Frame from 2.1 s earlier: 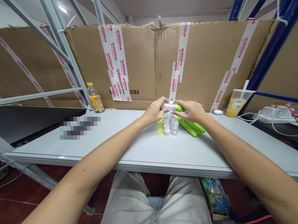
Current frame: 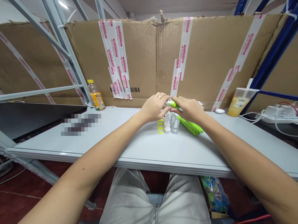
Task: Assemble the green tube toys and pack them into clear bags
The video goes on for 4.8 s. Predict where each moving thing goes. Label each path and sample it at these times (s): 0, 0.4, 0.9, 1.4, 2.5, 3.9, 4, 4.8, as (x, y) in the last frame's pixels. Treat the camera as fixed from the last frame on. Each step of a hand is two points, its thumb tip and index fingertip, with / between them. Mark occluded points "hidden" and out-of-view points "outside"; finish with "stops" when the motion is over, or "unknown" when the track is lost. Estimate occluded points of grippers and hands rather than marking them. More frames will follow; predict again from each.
green plastic tube: (177, 105) (175, 104) (174, 105) (174, 103) (176, 104) (177, 106) (177, 106) (175, 97)
left hand: (170, 108)/(170, 100) (169, 105)/(169, 103) (168, 107)/(168, 103) (170, 105)/(169, 101) (169, 105)/(169, 103) (171, 106)/(172, 102) (172, 107)/(173, 102) (160, 102)/(162, 95)
right hand: (171, 109)/(172, 100) (170, 109)/(172, 100) (171, 108)/(172, 103) (171, 108)/(173, 102) (171, 109)/(176, 109) (172, 109)/(183, 111) (172, 109)/(183, 112) (190, 98)/(188, 99)

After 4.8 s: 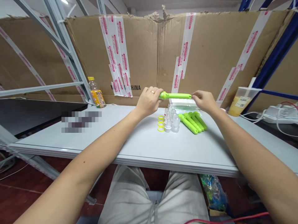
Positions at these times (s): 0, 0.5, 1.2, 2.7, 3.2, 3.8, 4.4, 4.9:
green plastic tube: (176, 96) (168, 94) (169, 94) (168, 98) (170, 98) (173, 100) (175, 98) (177, 98)
clear packaging bag: (184, 103) (184, 102) (182, 103) (180, 99) stops
left hand: (160, 100)/(163, 93) (155, 99)/(157, 92) (156, 99)/(157, 93) (153, 101)/(157, 95) (157, 99)/(158, 96) (160, 98)/(157, 96) (162, 96)/(159, 93) (162, 97)/(160, 94)
right hand: (191, 97)/(189, 98) (192, 104)/(191, 99) (188, 107)/(190, 98) (184, 104)/(182, 96) (183, 105)/(182, 97) stops

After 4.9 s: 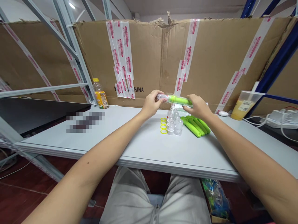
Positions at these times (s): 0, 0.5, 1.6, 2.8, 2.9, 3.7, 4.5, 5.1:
green plastic tube: (180, 100) (181, 101) (185, 101) (185, 103) (184, 103) (176, 125) (176, 130) (176, 131)
clear plastic cap: (163, 98) (164, 98) (171, 100) (174, 101) (174, 101) (174, 104) (175, 106) (175, 107)
clear packaging bag: (181, 101) (182, 102) (183, 102) (183, 103) (183, 103) (175, 118) (176, 125) (176, 126)
left hand: (166, 100)/(164, 97) (167, 101)/(165, 95) (168, 102)/(167, 98) (171, 102)/(169, 101) (171, 102)/(169, 100) (170, 89)/(165, 92) (171, 100)/(166, 95) (171, 102)/(172, 99)
right hand: (184, 106)/(184, 100) (182, 107)/(183, 100) (183, 105)/(183, 100) (180, 107)/(181, 100) (180, 107)/(180, 100) (167, 105)/(174, 103) (177, 100)/(176, 101) (177, 102)/(177, 101)

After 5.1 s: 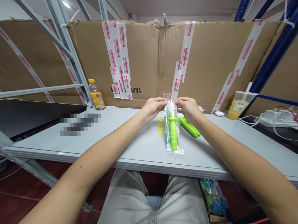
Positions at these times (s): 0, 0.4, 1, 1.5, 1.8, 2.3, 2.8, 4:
green plastic tube: (173, 132) (172, 133) (172, 130) (174, 131) (175, 131) (173, 131) (170, 131) (144, 108)
clear plastic cap: (172, 108) (172, 109) (171, 107) (172, 107) (173, 107) (172, 107) (171, 105) (130, 104)
clear packaging bag: (173, 127) (172, 127) (172, 127) (174, 127) (175, 128) (173, 127) (170, 128) (142, 107)
left hand: (168, 103)/(169, 100) (168, 104)/(169, 101) (168, 102)/(166, 100) (167, 105)/(167, 104) (165, 106)/(167, 106) (171, 103)/(166, 104) (170, 101)/(164, 105) (131, 105)/(129, 106)
right hand: (174, 103)/(174, 102) (174, 105)/(173, 102) (176, 103)/(178, 102) (178, 105)/(178, 104) (176, 102)/(177, 104) (173, 103)/(179, 99) (173, 101)/(173, 107) (182, 93)/(185, 104)

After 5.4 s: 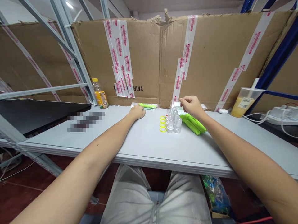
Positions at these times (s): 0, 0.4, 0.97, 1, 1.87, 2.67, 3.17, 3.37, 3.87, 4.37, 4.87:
green plastic tube: (200, 124) (200, 124) (200, 124) (200, 124) hidden (177, 108) (174, 108) (175, 109) (175, 104) (183, 111) (184, 111)
yellow plastic ring: (163, 118) (163, 118) (163, 118) (163, 118) (164, 116) (167, 101) (169, 100) (171, 103) (172, 100) (175, 97) (175, 97)
left hand: (145, 111)/(143, 110) (157, 108)/(159, 109) (166, 113)/(162, 115) (166, 114)/(161, 116) (161, 119)/(161, 118) (169, 101)/(166, 102) (168, 98)/(167, 100) (172, 102)/(170, 104) (171, 102)/(168, 104) (170, 107)/(172, 102) (173, 109)/(175, 103)
right hand: (180, 100)/(183, 107) (181, 100)/(184, 107) (199, 114)/(201, 113) (199, 115)/(201, 113) unknown

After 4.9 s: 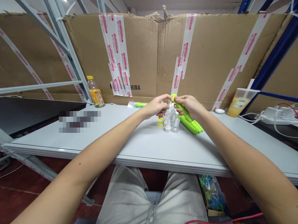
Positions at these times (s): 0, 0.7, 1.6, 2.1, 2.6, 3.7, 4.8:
green plastic tube: (183, 110) (182, 105) (177, 104) (180, 102) (175, 106) (177, 101) (174, 99)
yellow plastic ring: (173, 96) (173, 93) (174, 100) (174, 95) (168, 103) (170, 98) (164, 93)
left hand: (171, 109)/(173, 102) (166, 103)/(170, 98) (169, 101)/(174, 103) (166, 106)/(171, 102) (167, 104)/(165, 106) (176, 101)/(174, 96) (169, 94)/(168, 92)
right hand: (171, 95)/(176, 101) (175, 93)/(178, 96) (169, 109)/(175, 102) (169, 102)/(178, 96) (168, 108)/(172, 103) (172, 106)/(176, 98) (173, 103)/(171, 99)

